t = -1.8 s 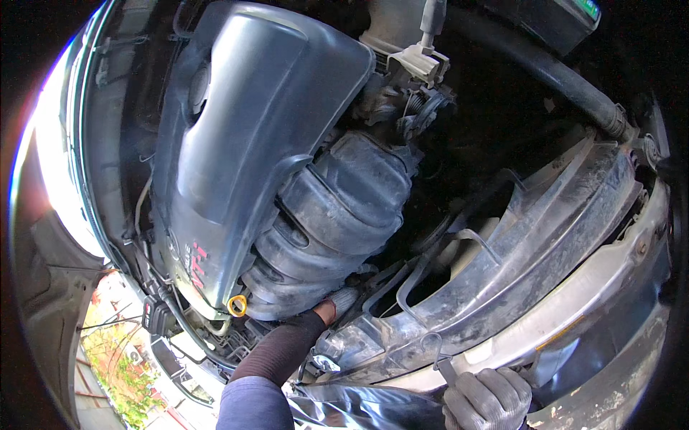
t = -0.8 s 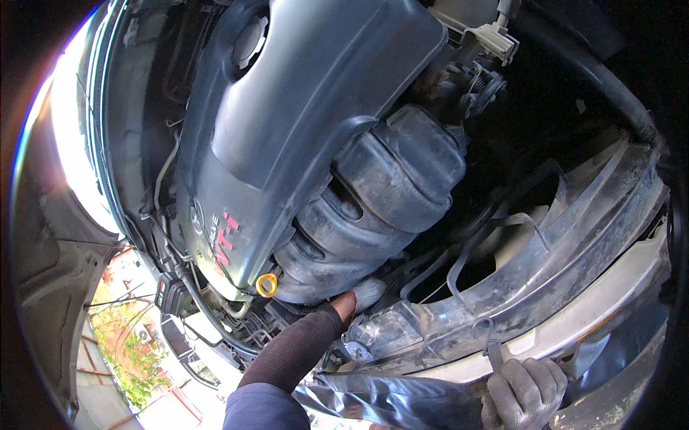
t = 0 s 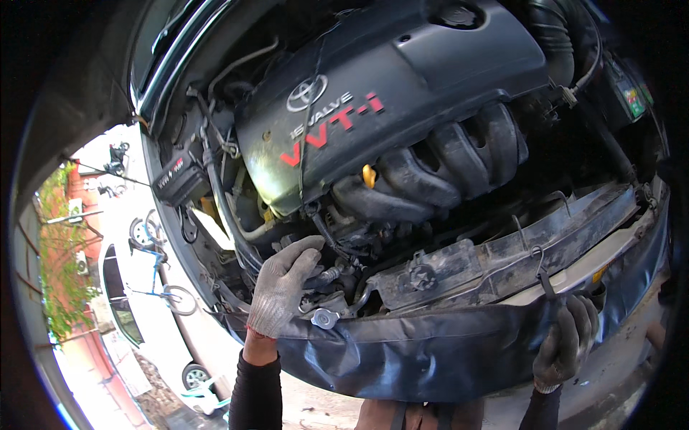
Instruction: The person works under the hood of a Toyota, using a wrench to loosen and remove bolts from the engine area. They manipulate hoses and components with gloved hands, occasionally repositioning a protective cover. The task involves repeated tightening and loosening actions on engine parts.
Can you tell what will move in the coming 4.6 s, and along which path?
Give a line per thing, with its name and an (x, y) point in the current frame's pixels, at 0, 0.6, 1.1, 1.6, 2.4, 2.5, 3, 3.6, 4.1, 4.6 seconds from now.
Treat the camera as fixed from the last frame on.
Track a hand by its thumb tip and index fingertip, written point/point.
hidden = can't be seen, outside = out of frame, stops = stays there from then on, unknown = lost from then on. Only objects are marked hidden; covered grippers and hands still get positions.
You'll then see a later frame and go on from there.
left hand: (316, 253)/(321, 245) (355, 254)/(353, 248) (358, 243)/(356, 244) (371, 235)/(369, 233) (366, 249)/(364, 248) (365, 249)/(363, 248) (370, 245)/(371, 239) (378, 244)/(382, 234) (368, 250)/(369, 235) (370, 245)/(372, 235)
right hand: (552, 326)/(561, 307) (384, 259)/(391, 250) (389, 253)/(395, 243) (400, 253)/(406, 247) (403, 254)/(411, 250) (405, 254)/(412, 249) (406, 246)/(409, 240) (481, 302)/(485, 269) (527, 342)/(537, 323) (526, 337)/(537, 319)

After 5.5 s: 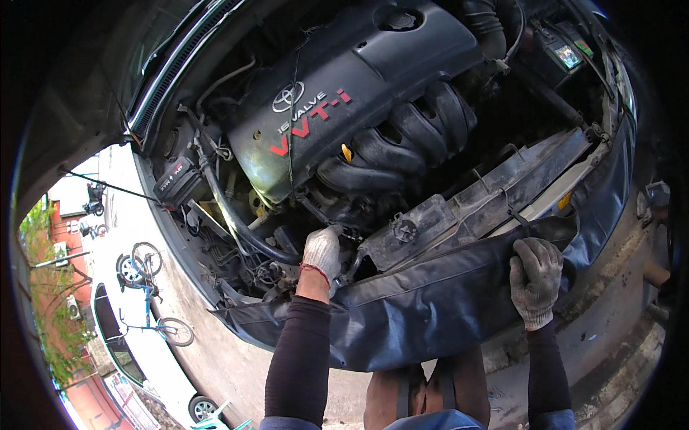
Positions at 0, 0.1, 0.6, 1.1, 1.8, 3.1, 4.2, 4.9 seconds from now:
left hand: (348, 235)/(346, 232) (351, 235)/(347, 231) (344, 245)/(346, 232) (357, 228)/(356, 224) (363, 228)/(360, 223) (368, 244)/(366, 244) (374, 234)/(370, 236) (376, 227)/(371, 227)
right hand: (516, 259)/(520, 244) (516, 259)/(520, 243) (515, 259)/(519, 243) (517, 258)/(520, 241) (490, 254)/(490, 235) (396, 220)/(403, 218) (393, 226)/(397, 223) (390, 225)/(395, 223)

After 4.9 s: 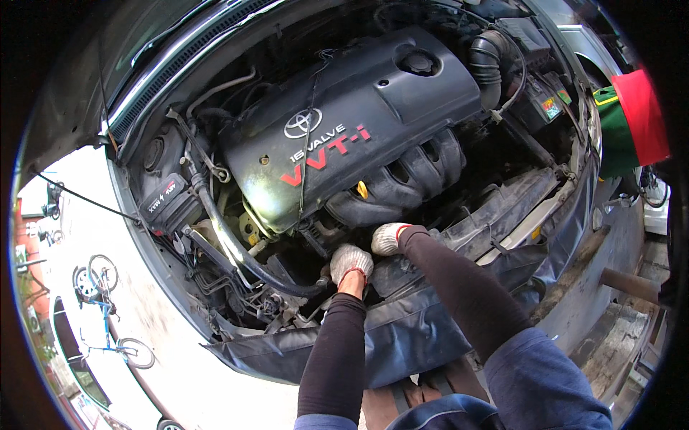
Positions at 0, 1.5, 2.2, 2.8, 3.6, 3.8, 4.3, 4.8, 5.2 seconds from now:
left hand: (362, 253)/(354, 252) (355, 261)/(352, 263) (364, 241)/(348, 245) (348, 247)/(341, 245) (337, 251)/(334, 248) (331, 253)/(328, 250) (333, 257)/(337, 248) stops
right hand: (376, 252)/(378, 249) (372, 257)/(373, 256) (465, 249)/(460, 230) (490, 284)/(492, 268) (488, 287)/(490, 269) stops

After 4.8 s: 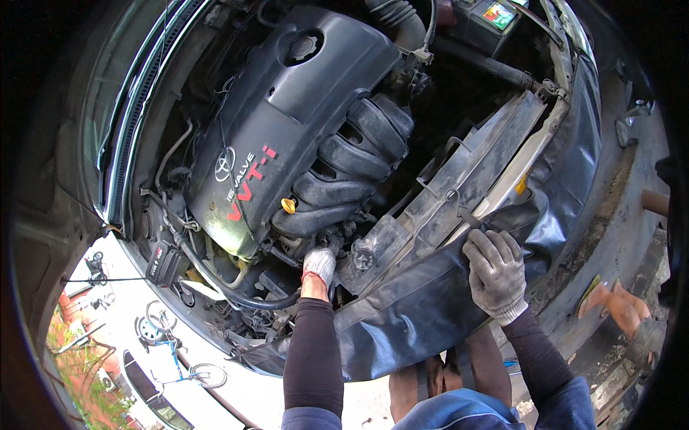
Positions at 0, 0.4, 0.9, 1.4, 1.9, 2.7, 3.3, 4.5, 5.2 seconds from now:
left hand: (328, 254)/(333, 239) (330, 254)/(334, 244) (326, 254)/(331, 244) (322, 255)/(329, 243) (329, 261)/(330, 257) (326, 256)/(328, 251) (328, 251)/(321, 253) (342, 247)/(330, 227) (336, 243)/(326, 223)

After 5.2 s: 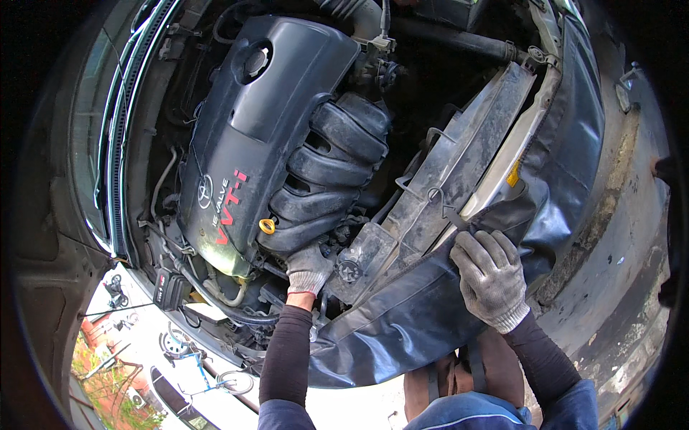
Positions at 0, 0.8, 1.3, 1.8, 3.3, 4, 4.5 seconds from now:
small metal wrench: hidden hidden hidden (308, 282) (274, 259) (275, 260) (318, 261)
left hand: (332, 250)/(319, 231) (326, 254)/(318, 243) (316, 262)/(314, 247) (305, 283)/(292, 265) (312, 258)/(306, 255) (315, 259)/(305, 256) (321, 260)/(311, 259)
right hand: (467, 275)/(457, 251) (466, 273)/(455, 249) (469, 268)/(457, 247) (470, 263)/(460, 244) (470, 259)/(462, 241) (467, 262)/(458, 246) (321, 268)/(313, 259)

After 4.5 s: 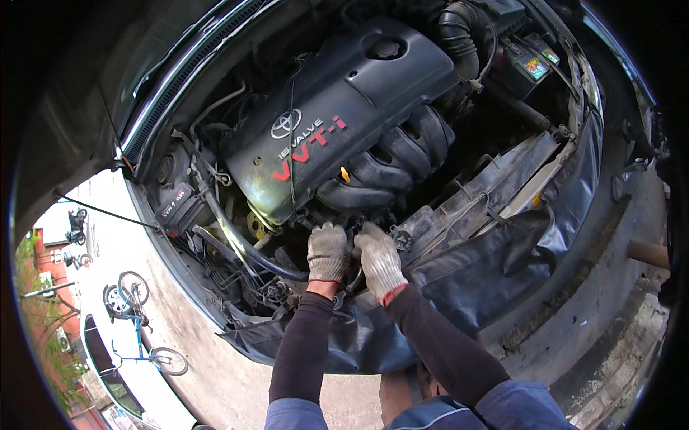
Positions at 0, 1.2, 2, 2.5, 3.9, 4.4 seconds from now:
left hand: (348, 239)/(338, 236) (354, 237)/(351, 234) (224, 292)/(197, 291) (224, 295)/(208, 287) (280, 327)/(268, 316) (282, 327)/(269, 316)
right hand: (359, 240)/(350, 232) (369, 222)/(369, 215) (200, 62)/(193, 60) (208, 39)/(214, 37) (377, 208)/(385, 206) (403, 212)/(404, 207)

